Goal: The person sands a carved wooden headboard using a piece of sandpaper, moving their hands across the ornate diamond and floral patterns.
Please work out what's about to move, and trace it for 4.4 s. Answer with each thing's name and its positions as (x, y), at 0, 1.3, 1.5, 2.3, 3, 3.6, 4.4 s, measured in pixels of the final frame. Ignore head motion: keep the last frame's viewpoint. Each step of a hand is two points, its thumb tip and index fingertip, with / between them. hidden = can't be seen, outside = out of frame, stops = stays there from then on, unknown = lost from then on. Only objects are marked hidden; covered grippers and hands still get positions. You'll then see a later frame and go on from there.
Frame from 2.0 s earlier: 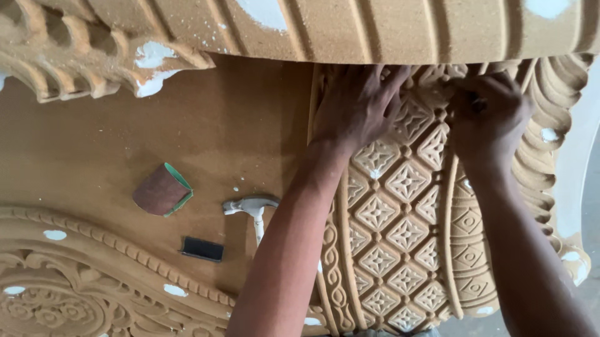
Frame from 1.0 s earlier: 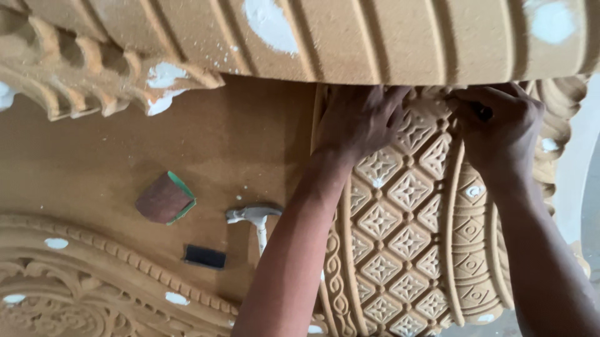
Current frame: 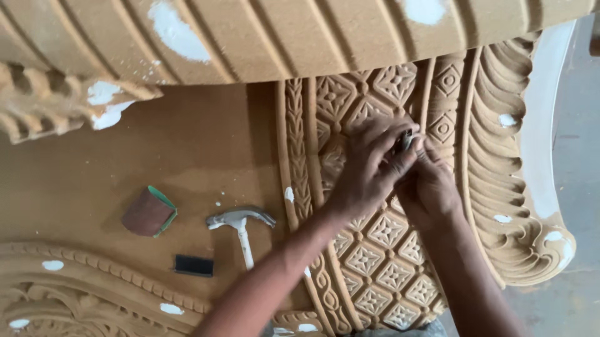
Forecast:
left hand: (414, 152)/(414, 128) (373, 107)/(382, 90) (378, 102)/(385, 99) (392, 95)/(389, 89) (399, 87)/(389, 78) (386, 93)/(377, 88) (383, 96)/(381, 99)
right hand: (420, 142)/(409, 130) (491, 112)/(500, 95) (495, 115)/(503, 93) (492, 113)/(501, 93) (496, 110)/(506, 96) (496, 113)/(503, 95) (492, 116)/(502, 96)

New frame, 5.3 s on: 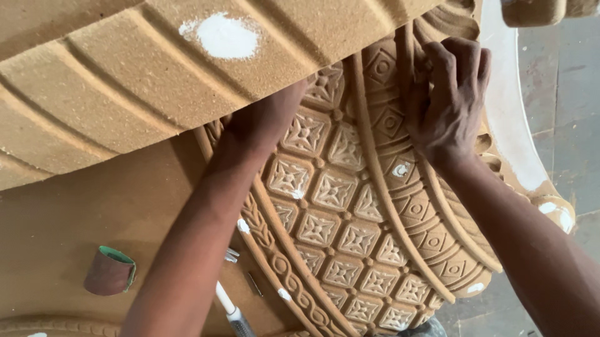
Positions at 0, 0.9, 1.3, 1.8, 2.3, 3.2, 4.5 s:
left hand: (303, 46)/(292, 66) (318, 37)/(316, 56) (313, 30)/(311, 47) (315, 18)/(312, 37) (302, 32)/(298, 55) (303, 11)/(287, 22) (322, 34)/(310, 57)

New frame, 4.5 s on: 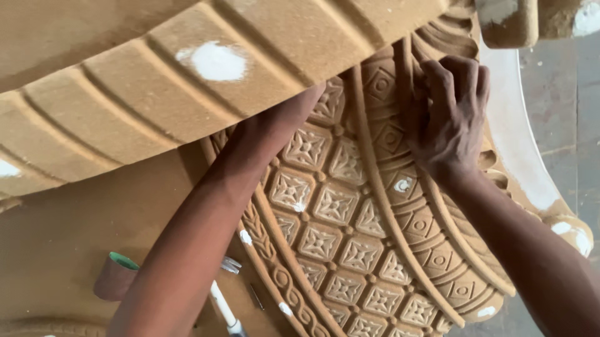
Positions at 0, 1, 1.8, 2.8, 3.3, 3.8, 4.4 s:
left hand: (320, 55)/(309, 76) (321, 62)/(316, 68) (332, 56)/(330, 62) (327, 33)/(327, 51) (331, 53)/(333, 66) (299, 26)/(305, 38) (292, 27)/(293, 33)

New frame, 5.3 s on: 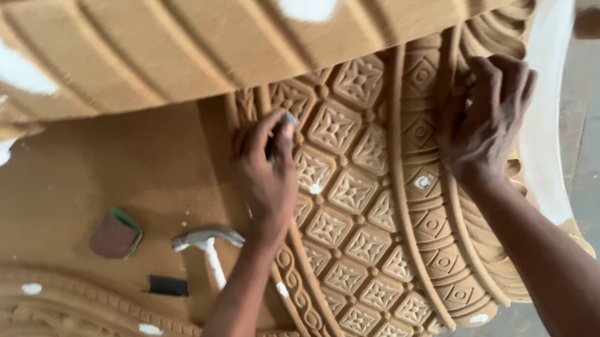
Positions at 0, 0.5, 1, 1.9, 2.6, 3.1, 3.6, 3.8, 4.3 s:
small folded dark gray sandpaper: (281, 131) (314, 215) (333, 125) (335, 81) (319, 83) (324, 75) hidden hidden hidden
left hand: (284, 124)/(279, 112) (299, 201)/(309, 203) (268, 144)/(273, 123) (267, 117)/(258, 86) (272, 120)/(260, 84) (270, 113)/(260, 85) stops
right hand: (466, 92)/(470, 74) (392, 145)/(382, 128) (330, 135)/(329, 125) (310, 66)/(312, 68) (292, 63)/(292, 69) (311, 76)/(314, 77) (314, 82)/(313, 80) (328, 76)/(321, 77) (312, 96)/(318, 95)

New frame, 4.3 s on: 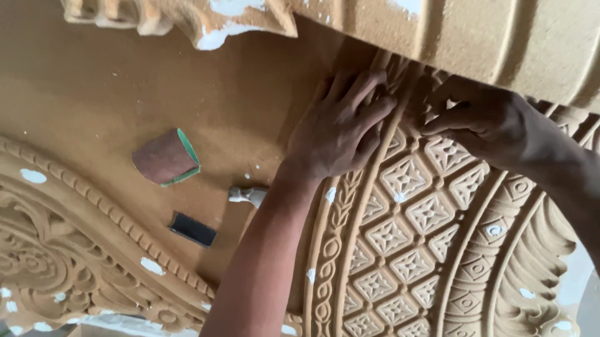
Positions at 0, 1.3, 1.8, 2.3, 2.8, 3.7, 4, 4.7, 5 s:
small folded dark gray sandpaper: hidden (439, 134) (411, 131) (431, 128) (472, 123) (450, 95) (452, 98) (434, 111) (463, 117)
right hand: (437, 129)/(443, 131) (415, 116)/(420, 115) (407, 121)/(410, 120) (413, 107)/(409, 114) (438, 98)/(440, 103) (442, 68)/(434, 83) (434, 81)/(431, 86) (424, 88)/(424, 91) (445, 94)/(443, 91)

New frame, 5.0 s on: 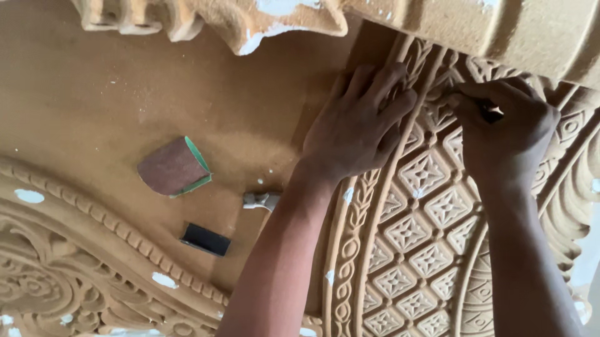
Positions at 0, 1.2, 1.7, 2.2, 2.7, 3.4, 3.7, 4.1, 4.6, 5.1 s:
small folded dark gray sandpaper: (487, 111) (489, 104) (475, 113) (488, 114) (465, 130) (489, 136) (474, 121) (472, 135) (471, 106) (454, 118)
right hand: (466, 89)/(465, 86) (460, 82)/(467, 87) (463, 96)/(468, 105) (467, 91)/(464, 96) (460, 105)/(456, 106) (463, 110)/(462, 111) (460, 97)/(456, 101) (459, 110)/(455, 109) (459, 85)/(453, 90) (456, 89)/(449, 94)

